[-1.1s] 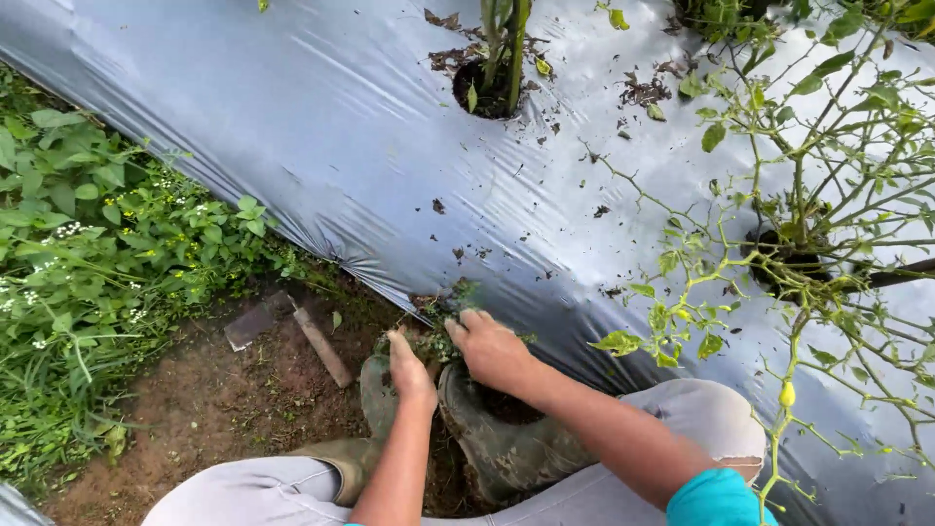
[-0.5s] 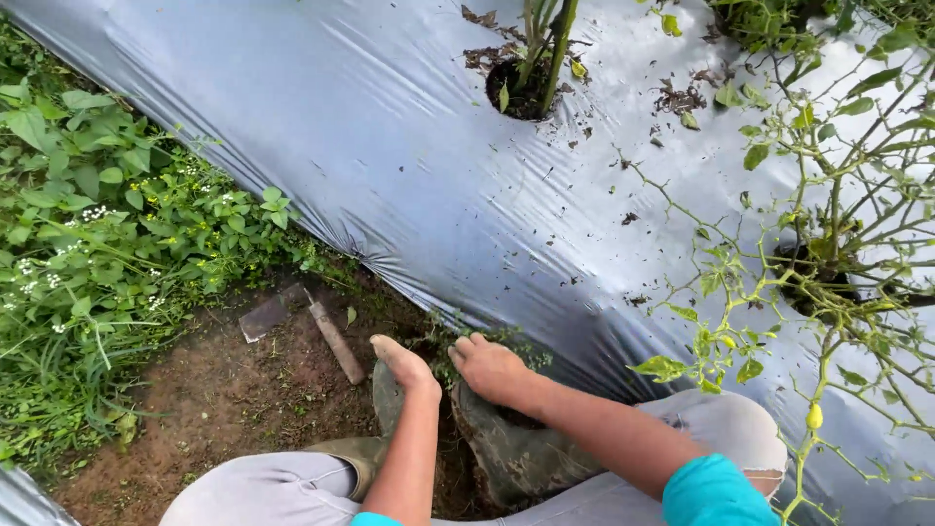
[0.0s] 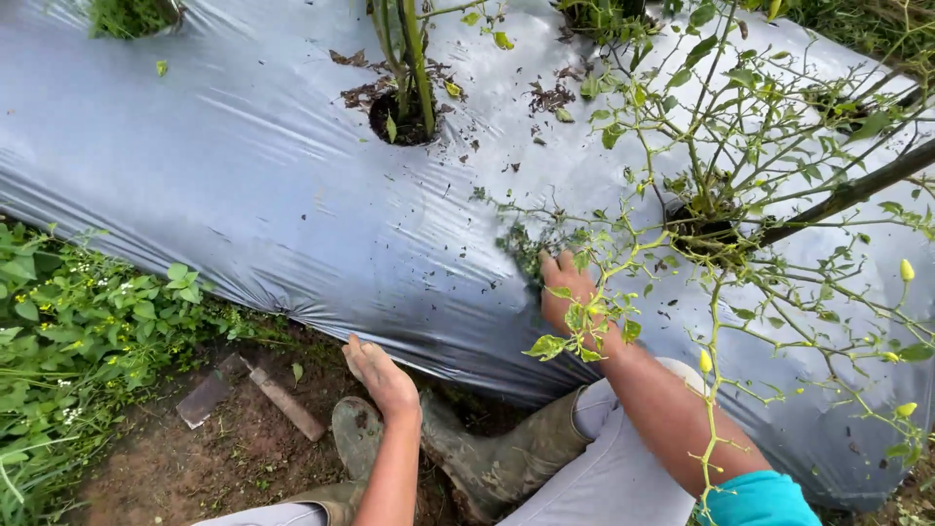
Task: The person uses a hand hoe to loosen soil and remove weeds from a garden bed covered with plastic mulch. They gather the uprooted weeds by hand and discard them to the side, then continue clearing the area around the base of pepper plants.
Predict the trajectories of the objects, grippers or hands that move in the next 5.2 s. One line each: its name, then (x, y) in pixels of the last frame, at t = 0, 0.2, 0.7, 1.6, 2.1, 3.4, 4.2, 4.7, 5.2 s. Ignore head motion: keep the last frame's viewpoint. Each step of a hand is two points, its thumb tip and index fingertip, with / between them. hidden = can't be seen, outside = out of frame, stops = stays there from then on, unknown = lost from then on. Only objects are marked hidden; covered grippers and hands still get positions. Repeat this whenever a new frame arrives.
bunch of green weeds: (532, 248) (457, 290) (613, 81) (448, 229) (447, 19) (433, 212) (379, 366) (562, 226) (802, 459)
clump of dry leaf debris: (549, 99) (549, 99) (549, 99) (549, 99) (549, 99) (448, 265) hidden hidden hidden
left hand: (360, 342)/(350, 334) (433, 307)/(401, 285) (441, 261)/(418, 211) (433, 253)/(402, 200) (420, 230)/(386, 177) (391, 278)/(358, 224) (362, 328)/(327, 277) (462, 340)/(434, 276) (626, 447)/(623, 388)
right hand: (545, 295)/(538, 260) (493, 314)/(472, 285) (632, 118)/(634, 102) (479, 228)/(442, 211) (462, 43)/(457, 26) (472, 232)/(452, 219) (396, 380)/(388, 370) (573, 277)/(562, 245) (750, 488)/(761, 484)

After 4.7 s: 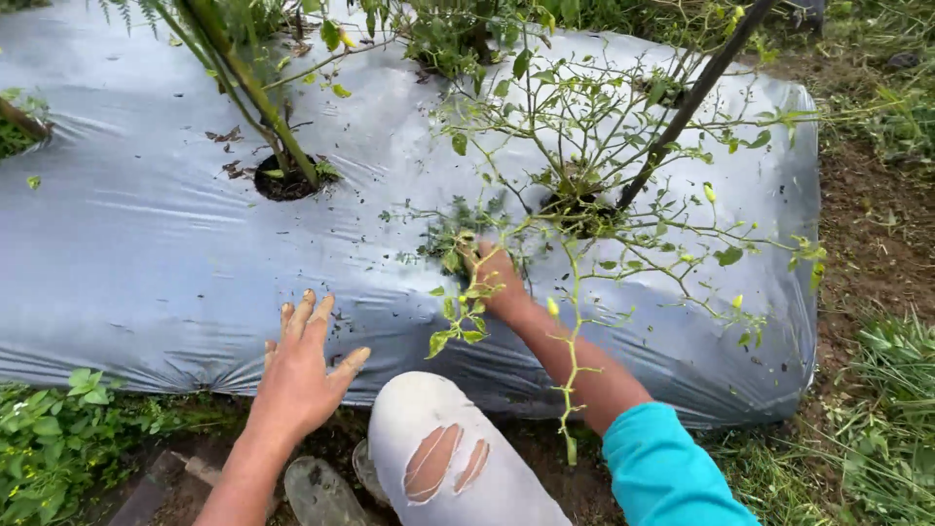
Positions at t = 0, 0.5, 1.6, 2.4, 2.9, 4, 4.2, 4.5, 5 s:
bunch of green weeds: (457, 234) (719, 383) (747, 416) (762, 475) hidden hidden hidden hidden hidden
left hand: (364, 350)/(328, 299) (536, 405)/(528, 355) (613, 419)/(615, 369) (660, 428)/(672, 380) (670, 450)/(679, 402) outside outside outside outside
right hand: (480, 277)/(462, 250) (686, 423)/(695, 417) (694, 438)/(704, 431) (721, 482)/(738, 474) (818, 509)/outside (359, 385)/(339, 374) (233, 483)/(213, 468) outside outside

